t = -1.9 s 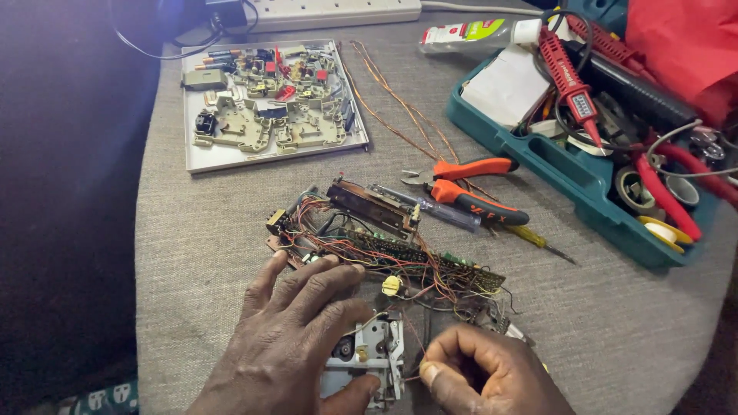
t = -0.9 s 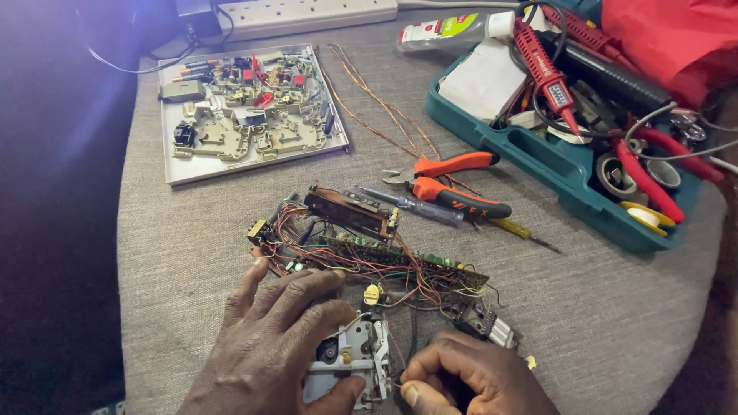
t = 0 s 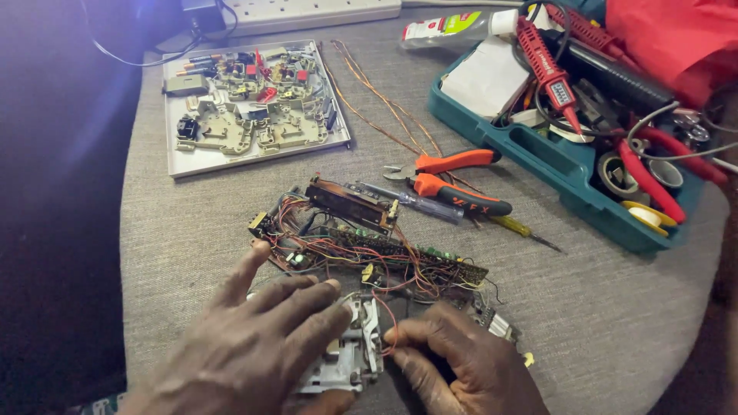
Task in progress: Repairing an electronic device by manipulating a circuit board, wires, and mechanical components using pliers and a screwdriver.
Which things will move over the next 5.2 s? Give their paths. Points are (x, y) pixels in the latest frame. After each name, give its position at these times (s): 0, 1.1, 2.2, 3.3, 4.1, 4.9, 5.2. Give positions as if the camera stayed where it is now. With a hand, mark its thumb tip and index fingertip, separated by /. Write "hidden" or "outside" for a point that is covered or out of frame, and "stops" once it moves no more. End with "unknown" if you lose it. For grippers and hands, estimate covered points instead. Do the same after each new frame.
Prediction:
metal cassette mechanism with motor: (344, 352) (331, 318) (347, 352) (344, 353) (347, 330) (337, 351) (337, 351)
left hand: (356, 397)/(350, 312) (334, 362)/(349, 292) (338, 348)/(346, 338) (357, 384)/(348, 330) (337, 328)/(342, 328) (348, 280)/(355, 293) (375, 289)/(370, 284)
right hand: (397, 355)/(389, 338) (392, 343)/(375, 311) (417, 355)/(400, 343) (380, 352)/(383, 341) (402, 306)/(396, 309) (429, 314)/(413, 312) (409, 320)/(401, 328)

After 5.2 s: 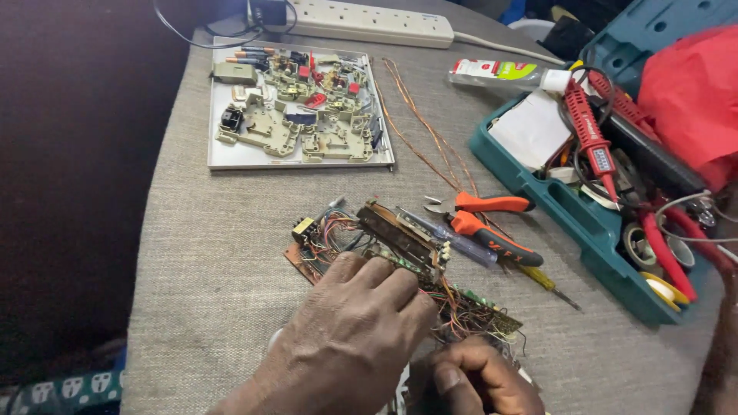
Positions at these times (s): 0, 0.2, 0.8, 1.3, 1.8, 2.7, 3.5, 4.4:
green circuit board with tangled wires: (455, 302) (455, 302) (455, 302) (455, 302) (458, 303) (448, 294) (476, 304) (481, 308)
potentiometer with round yellow end: (428, 318) (436, 322) (455, 333) (471, 350) (480, 361) (492, 376) (488, 383) hidden
long brown metal tuner unit: (401, 240) (401, 240) (401, 240) (401, 240) (401, 240) (401, 240) (432, 274) hidden
left hand: (418, 329)/(412, 323) (418, 324)/(422, 321) (425, 314)/(453, 299) (425, 304)/(440, 290) (416, 355)/(427, 320) (451, 385)/(466, 373) (430, 323)/(458, 287) (464, 346)/(456, 312)
right hand: (443, 364)/(429, 370) (448, 360)/(434, 361) (448, 348)/(456, 314) (454, 359)/(473, 326) unknown

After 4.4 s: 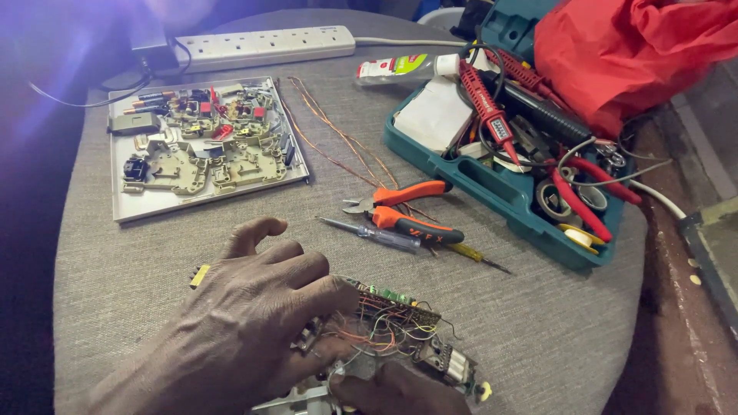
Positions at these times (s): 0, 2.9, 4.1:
green circuit board with tangled wires: (375, 302) (338, 300) (315, 288)
square potentiometer with long metal shaft: (202, 277) (157, 316) (157, 316)
left hand: (360, 342)/(353, 311) (326, 368)/(334, 358) (321, 338)/(325, 350)
right hand: (349, 390)/(346, 381) (383, 401)/(380, 370) (360, 332)/(351, 327)

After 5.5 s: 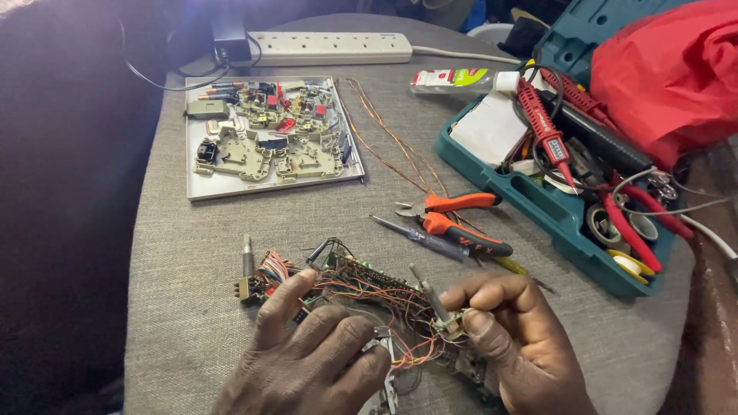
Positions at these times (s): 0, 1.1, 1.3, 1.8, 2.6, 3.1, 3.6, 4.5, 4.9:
green circuit board with tangled wires: (381, 286) (389, 295) (393, 296) (391, 299) (384, 297) (395, 300) (404, 297) (428, 294) (426, 288)
potentiometer with round yellow end: (447, 325) (427, 354) (454, 356) (444, 358) (440, 338) (478, 249) (518, 273) (491, 274) (489, 277)
square potentiometer with long metal shaft: (248, 288) (248, 288) (248, 288) (248, 288) (248, 288) (248, 288) (248, 288) (252, 271) (248, 240)
left hand: (366, 338)/(380, 356) (362, 342)/(378, 358) (361, 334)/(375, 357) (373, 342)/(389, 361) (377, 346)/(393, 358) (361, 349)/(385, 366) (369, 347)/(376, 363) (407, 273)/(393, 271) (402, 274)/(406, 261)
right hand: (471, 323)/(476, 313) (432, 372)/(423, 346) (481, 374)/(478, 345) (455, 363)/(456, 322) (463, 311)/(461, 279) (524, 248)/(529, 234) (566, 275)/(575, 272) (524, 252)/(538, 241) (443, 370)/(462, 316)

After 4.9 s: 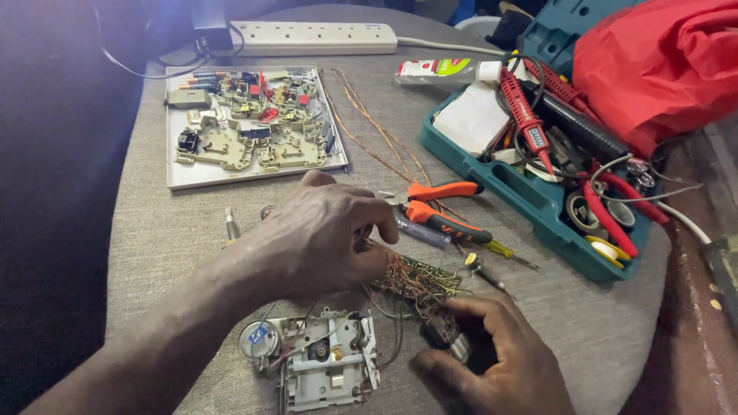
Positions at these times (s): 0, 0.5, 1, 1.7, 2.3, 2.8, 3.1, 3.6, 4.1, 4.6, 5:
green circuit board with tangled wires: (409, 273) (408, 275) (387, 266) (387, 268) (364, 264) (360, 258) (366, 256) (374, 258) stops
square potentiometer with long metal shaft: (232, 228) (237, 238) (240, 239) (240, 239) (255, 244) (243, 242) (243, 230) (252, 225) (254, 221) (285, 209) (286, 176)
long brown metal tuner unit: hidden hidden (330, 217) (330, 217) (330, 217) (336, 211) (363, 202) stops
left hand: (385, 260)/(390, 248) (393, 265)/(380, 217) (384, 312)/(362, 306) (368, 294)/(358, 290) (295, 259)/(279, 202) (274, 252)/(257, 214) (275, 243)/(254, 195) (270, 242)/(256, 204) (257, 241)/(247, 208) (291, 225)/(290, 192) (287, 191)/(272, 160)
right hand: (428, 354)/(447, 302) (430, 350)/(450, 306) (418, 310)/(426, 281) (429, 300)/(426, 293) (398, 268)/(408, 241) (367, 234)/(363, 206) (401, 219)/(390, 202) (413, 217)/(399, 202) (403, 226)/(396, 203) (392, 224)/(390, 204) (390, 221)/(391, 205)

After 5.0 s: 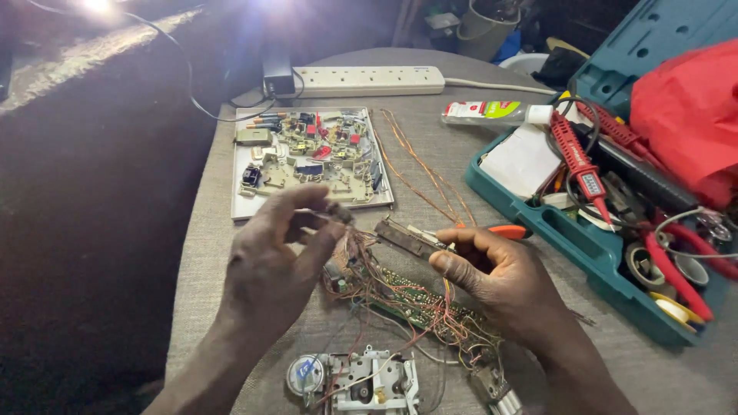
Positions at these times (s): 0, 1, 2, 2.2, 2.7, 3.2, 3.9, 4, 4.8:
green circuit board with tangled wires: (415, 300) (408, 301) (392, 301) (368, 293) (371, 297) (389, 307) (410, 309) (410, 307) (399, 307)
square potentiometer with long metal shaft: (339, 214) (323, 233) (323, 233) (323, 233) (323, 233) (369, 240) (443, 261) (444, 261) (423, 261)
long brown metal tuner unit: (415, 242) (409, 245) (379, 262) (366, 252) stops
left hand: (338, 228)/(326, 199) (333, 311)/(343, 276) (327, 328)/(335, 265) (326, 326)/(335, 254) (345, 260)/(359, 253) (352, 281)/(351, 289) (360, 298)/(368, 300) (357, 297)/(367, 303) (377, 282)/(382, 288)
right hand: (434, 260)/(434, 243) (438, 262)/(437, 248) (418, 270)/(426, 263) (389, 304)/(391, 287) (397, 300)/(387, 284) (392, 241)/(407, 279) (461, 277)/(430, 242) (463, 278)/(431, 243) (432, 276)/(417, 228)

